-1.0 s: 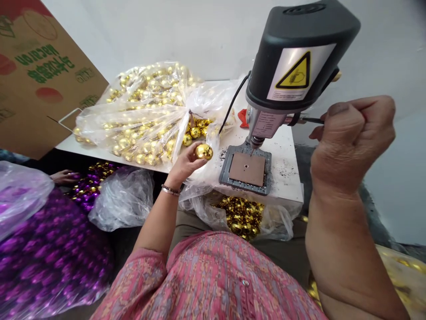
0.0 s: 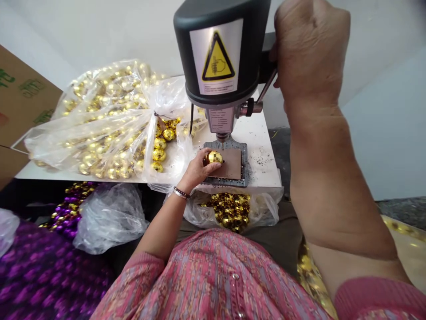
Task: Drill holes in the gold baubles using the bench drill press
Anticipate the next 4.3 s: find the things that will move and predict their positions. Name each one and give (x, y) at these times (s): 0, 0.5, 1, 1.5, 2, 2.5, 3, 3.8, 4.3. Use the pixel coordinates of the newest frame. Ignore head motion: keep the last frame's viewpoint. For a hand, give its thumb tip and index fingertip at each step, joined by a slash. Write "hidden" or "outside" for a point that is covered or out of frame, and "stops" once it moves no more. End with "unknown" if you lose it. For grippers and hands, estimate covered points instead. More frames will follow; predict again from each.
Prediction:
drill press feed lever with red knob: (268, 89) (265, 86) (268, 91) (266, 122) (266, 129) (269, 105) (272, 102) (270, 104) (269, 105)
gold bauble: (214, 158) (222, 157) (224, 156) (226, 156) (227, 156) (226, 158) (220, 186) hidden hidden
left hand: (220, 165)/(214, 153) (224, 167)/(222, 152) (229, 167)/(225, 151) (229, 167)/(228, 151) (230, 167)/(229, 153) (229, 169)/(228, 154) (221, 199)/(224, 178) (186, 167)/(190, 158) unknown

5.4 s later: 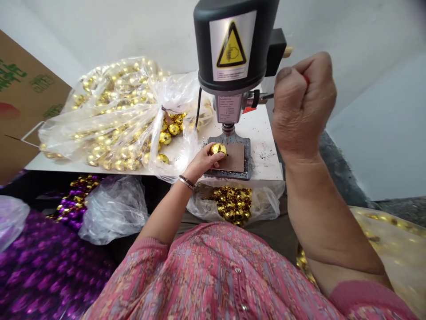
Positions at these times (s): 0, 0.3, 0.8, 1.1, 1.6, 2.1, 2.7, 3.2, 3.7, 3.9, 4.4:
drill press feed lever with red knob: (270, 96) (272, 86) (271, 89) (275, 101) (270, 112) (269, 116) (275, 94) (277, 94) (275, 96) (273, 97) (270, 98)
gold bauble: (218, 150) (221, 149) (228, 150) (228, 149) (229, 150) (229, 150) (225, 161) hidden hidden hidden hidden
left hand: (226, 153)/(222, 149) (228, 154)/(225, 146) (232, 159)/(229, 142) (232, 159)/(228, 141) (232, 159)/(229, 143) (233, 159)/(230, 144) (227, 172)/(226, 155) (209, 176)/(209, 163) (162, 159)/(163, 157) (166, 157)/(170, 160) (168, 164)/(169, 158)
right hand: (284, 64)/(294, 85) (302, 27)/(302, 53) (276, 44)/(299, 64) (267, 103)/(278, 107) (268, 119)/(262, 122) (265, 130)/(260, 129) (287, 66)/(286, 84) (297, 71)/(287, 84) (296, 71)/(282, 88) (293, 72)/(283, 89) (288, 80)/(278, 91)

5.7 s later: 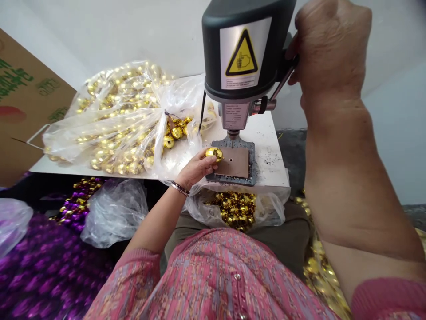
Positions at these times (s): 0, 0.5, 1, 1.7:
drill press feed lever with red knob: hidden hidden (281, 84) (278, 117)
gold bauble: (214, 155) (225, 154) (232, 155) (233, 154)
left hand: (221, 157)/(216, 152) (229, 163)/(224, 148) (233, 165)/(233, 148) (235, 165)/(233, 146)

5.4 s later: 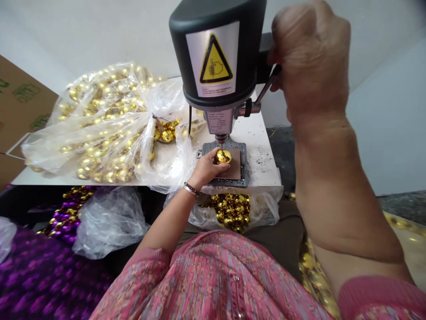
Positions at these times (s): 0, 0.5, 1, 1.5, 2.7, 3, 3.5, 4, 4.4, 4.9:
drill press feed lever with red knob: hidden (263, 121) (263, 127) (263, 110) (265, 108) (266, 107) (265, 106) (263, 106) (268, 84) (265, 87)
gold bauble: hidden hidden hidden hidden hidden (168, 151) (206, 162) (207, 163) (209, 155) (217, 155)
left hand: (229, 166)/(225, 151) (230, 166)/(225, 151) (229, 166)/(226, 151) (229, 168)/(225, 153) (154, 157)/(152, 148) (172, 156)/(168, 148) (204, 164)/(209, 149) (210, 160)/(208, 157) (214, 153)/(210, 151) (224, 157)/(215, 151)

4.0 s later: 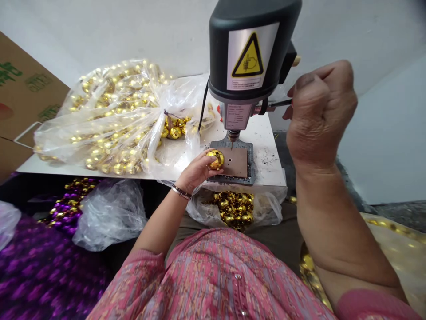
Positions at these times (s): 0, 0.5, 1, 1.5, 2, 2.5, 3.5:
drill press feed lever with red knob: (281, 103) (284, 84) (280, 87) (281, 87) (279, 115) (280, 116) (278, 123)
gold bauble: (215, 159) (217, 152) (224, 153) (230, 156) stops
left hand: (219, 156)/(216, 153) (223, 150)/(218, 148) (231, 155)/(222, 149) (235, 164)/(231, 147) stops
right hand: (305, 72)/(294, 94) (307, 7)/(306, 41) outside/(306, 31) outside/(307, 32) (280, 120)/(277, 127) (282, 120)/(274, 122) (278, 135)/(271, 134)

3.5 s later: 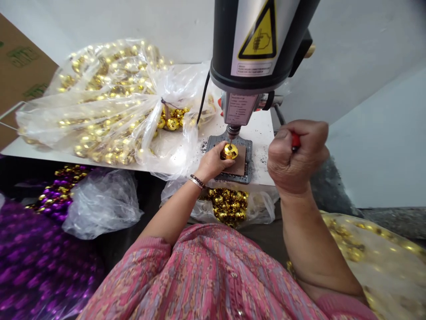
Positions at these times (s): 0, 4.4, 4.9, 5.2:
left hand: (231, 162)/(231, 144) (146, 184)/(146, 186) (59, 158)/(67, 157) (173, 158)/(180, 149)

